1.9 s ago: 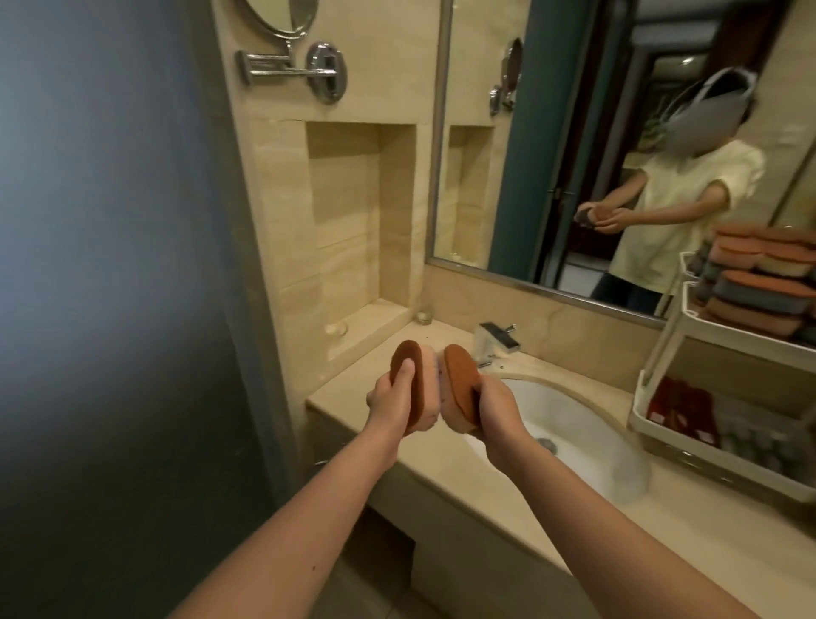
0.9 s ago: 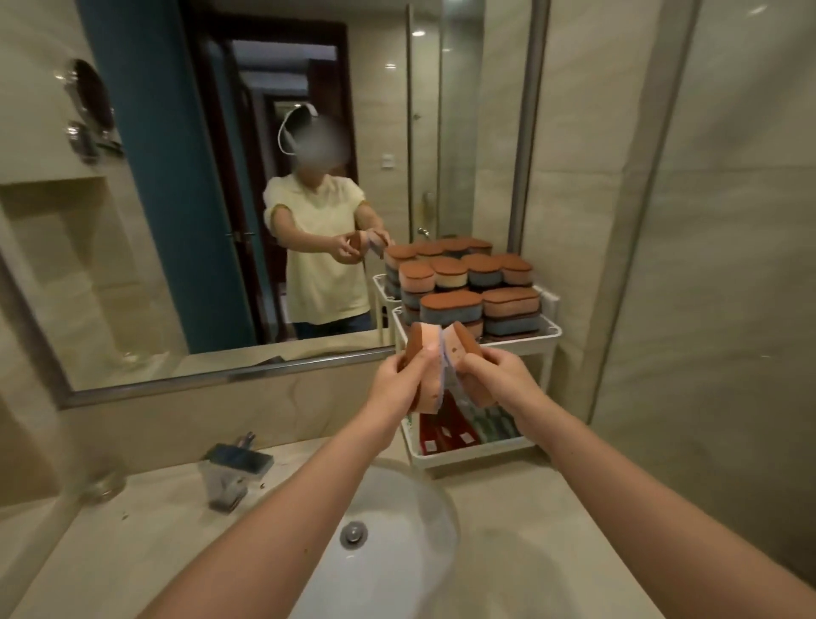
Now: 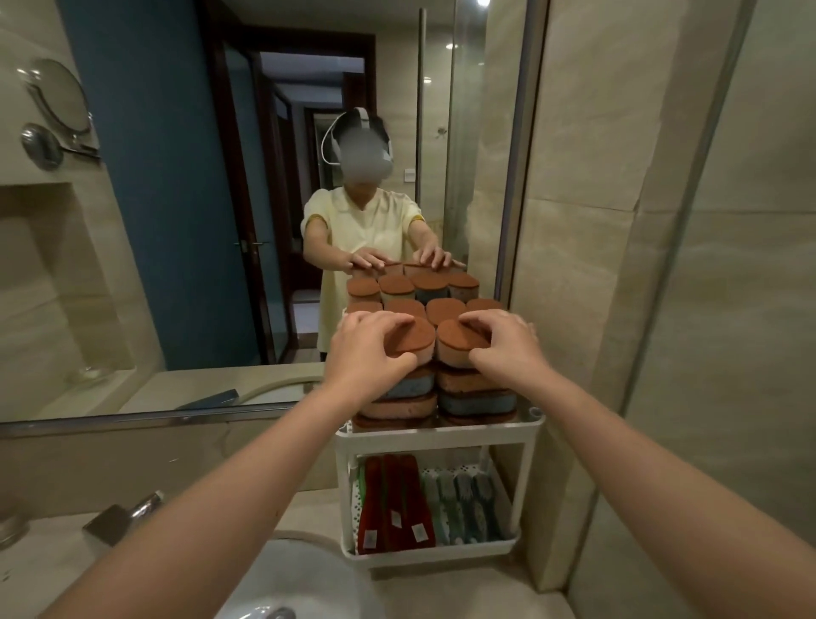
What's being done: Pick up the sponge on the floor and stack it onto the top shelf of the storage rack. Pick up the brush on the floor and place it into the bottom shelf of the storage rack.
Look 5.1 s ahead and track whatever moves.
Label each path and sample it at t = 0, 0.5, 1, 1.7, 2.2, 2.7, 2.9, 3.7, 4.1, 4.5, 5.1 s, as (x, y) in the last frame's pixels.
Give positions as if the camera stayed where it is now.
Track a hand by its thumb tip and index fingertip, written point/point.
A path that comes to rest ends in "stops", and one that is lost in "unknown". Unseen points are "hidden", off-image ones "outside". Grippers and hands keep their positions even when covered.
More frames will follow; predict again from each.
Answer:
left hand: (411, 351)/(412, 314) (410, 353)/(417, 324) (403, 356)/(414, 323) (299, 422)/(300, 379) outside unknown
right hand: (470, 355)/(455, 316) (467, 351)/(458, 321) (468, 359)/(458, 325) (345, 401)/(328, 354) outside unknown

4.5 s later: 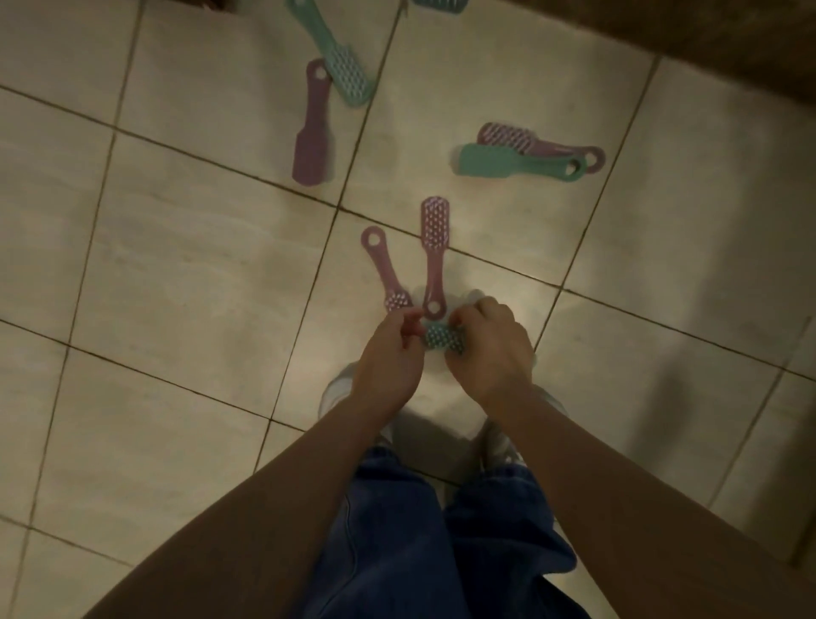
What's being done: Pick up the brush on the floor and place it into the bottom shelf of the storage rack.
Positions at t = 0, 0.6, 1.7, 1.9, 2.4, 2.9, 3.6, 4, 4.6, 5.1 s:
light green brush: (456, 340) (466, 270) (410, 222) (433, 170) hidden hidden hidden hidden hidden hidden
dark green brush: (520, 163) (520, 163) (524, 143) (689, 111) hidden hidden hidden hidden hidden hidden
left hand: (416, 335)/(425, 312) (437, 252)/(442, 258) (401, 136)/(417, 174) outside/(450, 78) unknown
right hand: (452, 346)/(454, 326) (437, 275)/(463, 255) (509, 138)/(499, 163) (664, 35)/(634, 56) unknown

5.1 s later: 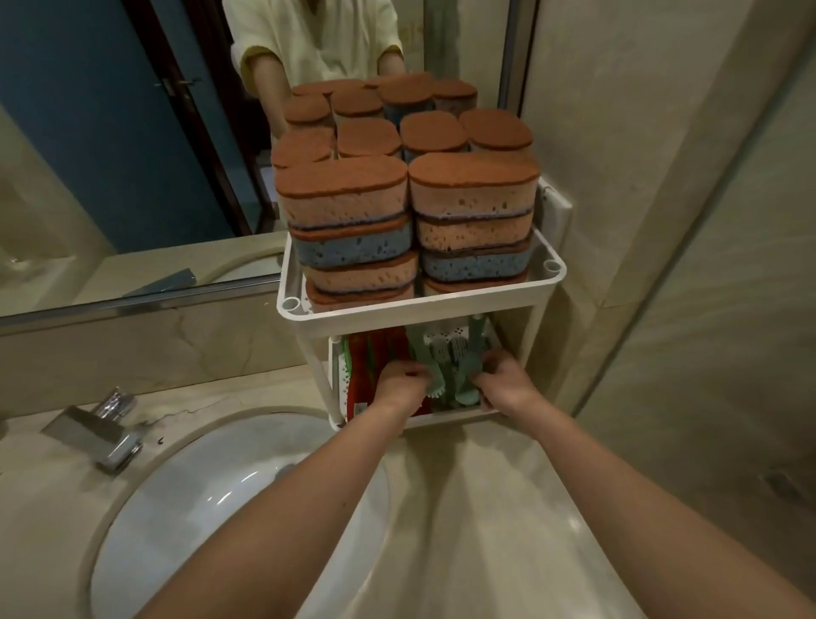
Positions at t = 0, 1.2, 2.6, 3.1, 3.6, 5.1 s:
light green brush: (428, 364) (431, 364) (420, 385) hidden hidden hidden
dark green brush: (472, 362) (454, 371) (438, 383) hidden hidden hidden
left hand: (428, 373)/(429, 367) (435, 375)/(437, 369) (324, 482)/(335, 454) outside outside outside
right hand: (471, 372)/(470, 360) (465, 375)/(460, 381) (371, 464)/(361, 442) outside outside outside

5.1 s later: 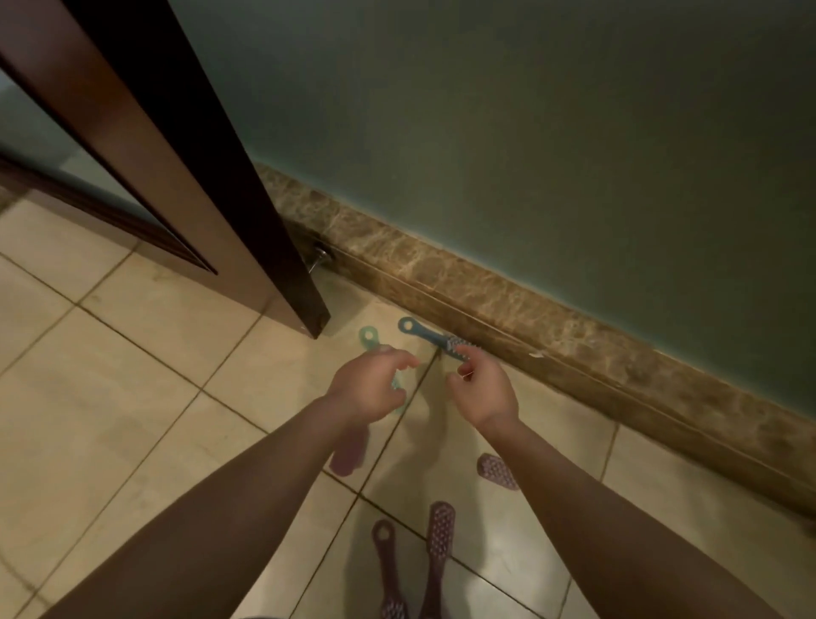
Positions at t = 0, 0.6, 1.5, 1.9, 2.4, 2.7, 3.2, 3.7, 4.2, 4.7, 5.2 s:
light green brush: (381, 359) (384, 368) (390, 379) (428, 359) hidden hidden hidden hidden hidden hidden hidden
dark blue brush: (439, 340) (439, 348) (432, 365) (461, 353) hidden hidden hidden hidden hidden hidden hidden
left hand: (403, 390)/(419, 358) (381, 396)/(409, 370) (399, 395)/(413, 380) (436, 366)/(436, 346) unknown
right hand: (450, 373)/(453, 345) (458, 379)/(465, 362) (440, 386)/(443, 372) (478, 368)/(480, 362) unknown

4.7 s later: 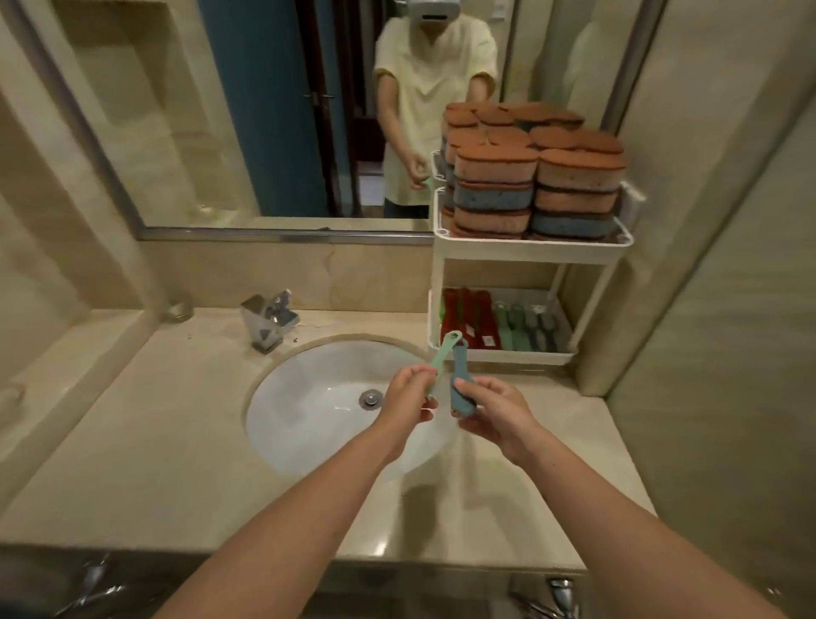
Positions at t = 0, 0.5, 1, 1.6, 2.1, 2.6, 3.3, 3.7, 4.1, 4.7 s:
light green brush: (440, 359) (506, 330) (535, 310) (541, 320) stops
dark blue brush: (462, 375) (533, 342) (561, 315) stops
left hand: (430, 380)/(437, 374) (493, 335)/(506, 334) (528, 328)/(532, 319) (540, 334)/(543, 328) (538, 338)/(540, 331) (540, 336)/(537, 331) (552, 342)/(553, 331) (546, 338)/(546, 335) (540, 340)/(538, 333) (489, 338)/(502, 327)
right hand: (452, 381)/(458, 385) (532, 352)/(536, 356) (572, 328)/(574, 323) (563, 343)/(565, 339) (565, 342)/(565, 340) (564, 345)/(571, 340) (570, 344)/(576, 337) (565, 346)/(557, 339) (565, 351)/(559, 342) (513, 339)/(509, 340)

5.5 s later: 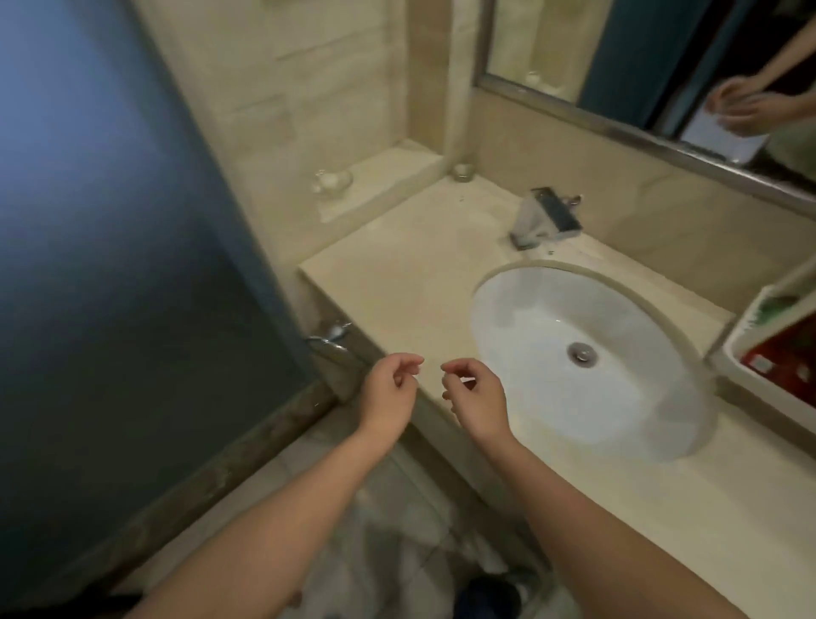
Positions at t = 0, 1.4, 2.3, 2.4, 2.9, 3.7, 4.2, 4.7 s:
mauve brush: hidden (176, 588) (196, 594) (194, 593) (226, 618) outside outside outside
left hand: (405, 385)/(424, 366) (199, 597)/(194, 590) (188, 598)/(185, 604) (185, 598)/(188, 595) (206, 602)/(212, 605) (219, 598)/(222, 600) (214, 601)/(218, 602) (208, 602)/(211, 606)
right hand: (446, 379)/(440, 371) (216, 564)/(207, 562) (194, 595)/(186, 597) (190, 598)/(191, 600) (266, 600)/(259, 612) (259, 594)/(257, 597) (262, 591)/(262, 594) (257, 597)/(255, 603)

